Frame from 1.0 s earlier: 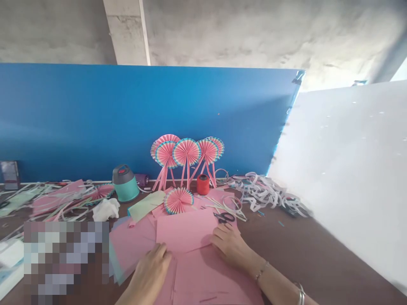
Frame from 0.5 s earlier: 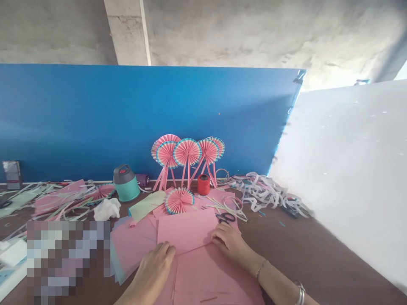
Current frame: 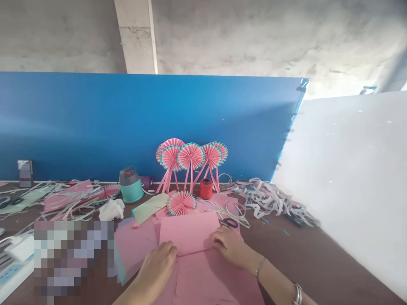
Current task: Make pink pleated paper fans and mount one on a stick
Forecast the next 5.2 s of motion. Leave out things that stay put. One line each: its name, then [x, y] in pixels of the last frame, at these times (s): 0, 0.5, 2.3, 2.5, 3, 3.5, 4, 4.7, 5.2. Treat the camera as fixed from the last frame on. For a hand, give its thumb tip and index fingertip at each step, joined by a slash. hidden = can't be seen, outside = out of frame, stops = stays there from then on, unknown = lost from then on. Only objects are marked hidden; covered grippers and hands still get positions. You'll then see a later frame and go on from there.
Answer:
left hand: [168, 258]/[175, 262] [176, 255]/[186, 256] [166, 268]/[176, 257] [163, 270]/[173, 265] [162, 262]/[174, 257] [172, 255]/[180, 260] [175, 245]/[180, 251] [172, 260]/[190, 247] [171, 256]/[181, 259]
right hand: [217, 243]/[215, 248] [217, 241]/[215, 248] [216, 247]/[213, 254] [219, 247]/[217, 254] [222, 247]/[220, 252] [222, 244]/[218, 247] [226, 244]/[220, 246] [217, 249]/[209, 245] [214, 246]/[215, 251]

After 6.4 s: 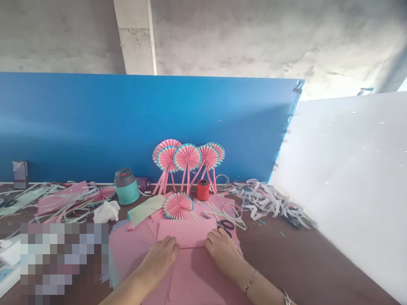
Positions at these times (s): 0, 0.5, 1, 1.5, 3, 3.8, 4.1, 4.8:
folded pink paper: [187, 234] [189, 234] [188, 234] [189, 235] [186, 229] [189, 215] [162, 193] [177, 203]
left hand: [164, 255]/[176, 256] [169, 247]/[178, 253] [170, 253]/[181, 251] [174, 243]/[181, 248] [160, 238]/[171, 238] [199, 222]/[201, 230] [171, 203]/[173, 207] [179, 211]/[178, 215]
right hand: [211, 248]/[209, 249] [211, 243]/[208, 247] [208, 246]/[209, 248] [212, 243]/[206, 244] [208, 233]/[209, 238] [212, 234]/[210, 238] [228, 217]/[225, 221] [230, 233]/[223, 228]

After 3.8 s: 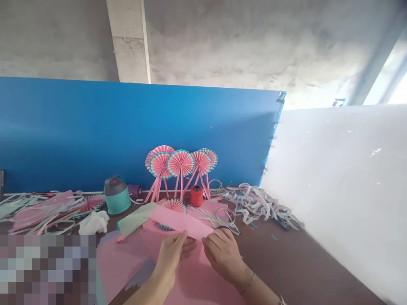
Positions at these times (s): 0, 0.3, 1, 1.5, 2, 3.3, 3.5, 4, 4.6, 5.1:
folded pink paper: [182, 223] [155, 201] [170, 210] [167, 207] [168, 208] [174, 213] [175, 214] [175, 213] [178, 216] [181, 217]
black-handled scissors: [218, 230] [215, 231] [214, 233] [213, 223] [201, 248] [199, 251] stops
left hand: [192, 229]/[194, 238] [164, 211]/[166, 214] [172, 218]/[171, 223] [168, 216]/[171, 220] [169, 216]/[172, 217] [172, 219]/[175, 223] [173, 219]/[176, 222] [174, 220]/[176, 226] [178, 222]/[180, 226] [181, 225]/[184, 230]
right hand: [205, 241]/[204, 245] [221, 222]/[218, 227] [223, 240]/[217, 234] [219, 228]/[215, 216] [201, 260]/[200, 252] [200, 262]/[197, 258] stops

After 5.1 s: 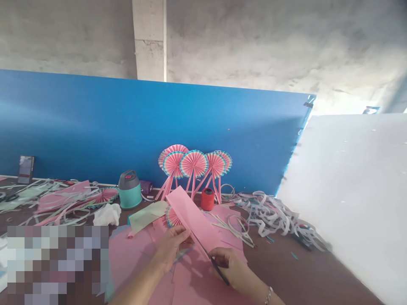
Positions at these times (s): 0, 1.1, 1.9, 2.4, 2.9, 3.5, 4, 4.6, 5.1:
black-handled scissors: [212, 261] [211, 263] [211, 263] [211, 263] [218, 257] [218, 253] [214, 259] [204, 252] [203, 254]
left hand: [192, 229]/[194, 234] [197, 234]/[197, 239] [198, 235]/[200, 238] [199, 236]/[200, 239] [187, 223]/[187, 223] [190, 225]/[189, 229] [185, 221]/[184, 225] [191, 226]/[186, 233] [192, 230]/[186, 235]
right hand: [210, 273]/[207, 268] [214, 279]/[204, 269] [214, 278]/[202, 268] [215, 278]/[201, 267] [214, 273]/[210, 261] [210, 257]/[211, 252] [208, 271]/[211, 267] [195, 257]/[199, 259] [194, 262]/[198, 263]

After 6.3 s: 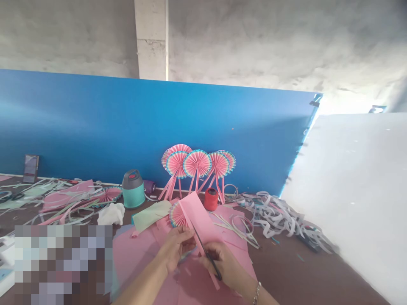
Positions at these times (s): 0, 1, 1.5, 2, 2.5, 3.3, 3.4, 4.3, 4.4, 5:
folded pink paper: [200, 224] [201, 228] [201, 228] [201, 229] [199, 230] [201, 233] [201, 234] [200, 238] [199, 239] [203, 258]
right hand: [198, 262]/[205, 265] [200, 261]/[208, 265] [195, 259]/[205, 264] [195, 262]/[208, 265] [197, 263]/[206, 268] [194, 260]/[203, 264] [194, 260]/[202, 263] [193, 260]/[201, 264] [193, 259]/[201, 264] [195, 254]/[204, 259]

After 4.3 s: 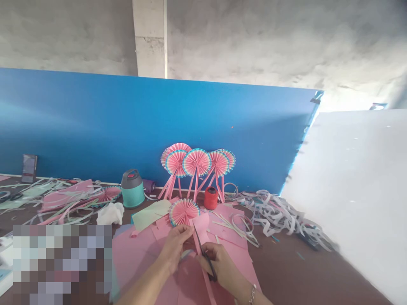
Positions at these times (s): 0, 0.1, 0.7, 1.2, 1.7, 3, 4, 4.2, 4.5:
folded pink paper: [200, 237] [199, 238] [203, 257] [199, 256] [208, 259] [197, 239] [189, 242] stops
black-handled scissors: [204, 255] [204, 255] [207, 251] [221, 243] [222, 248] [216, 248] [208, 256] stops
round pink pleated fan without handles: [184, 212] [184, 212] [184, 212] [184, 212] [184, 212] [184, 212] [184, 212] [196, 211] [194, 209]
left hand: [196, 227]/[192, 235] [196, 227]/[192, 236] [197, 228]/[193, 237] [182, 218]/[180, 223] [189, 222]/[185, 228] [188, 226]/[185, 229] [190, 237]/[186, 243] [181, 230]/[181, 225] [181, 231]/[188, 224]
right hand: [193, 259]/[201, 263] [193, 258]/[201, 263] [195, 253]/[204, 258] [229, 255]/[224, 248] [232, 258]/[228, 252] [211, 250]/[211, 262] [220, 259]/[210, 259] [218, 260]/[209, 259] [216, 253]/[210, 255]

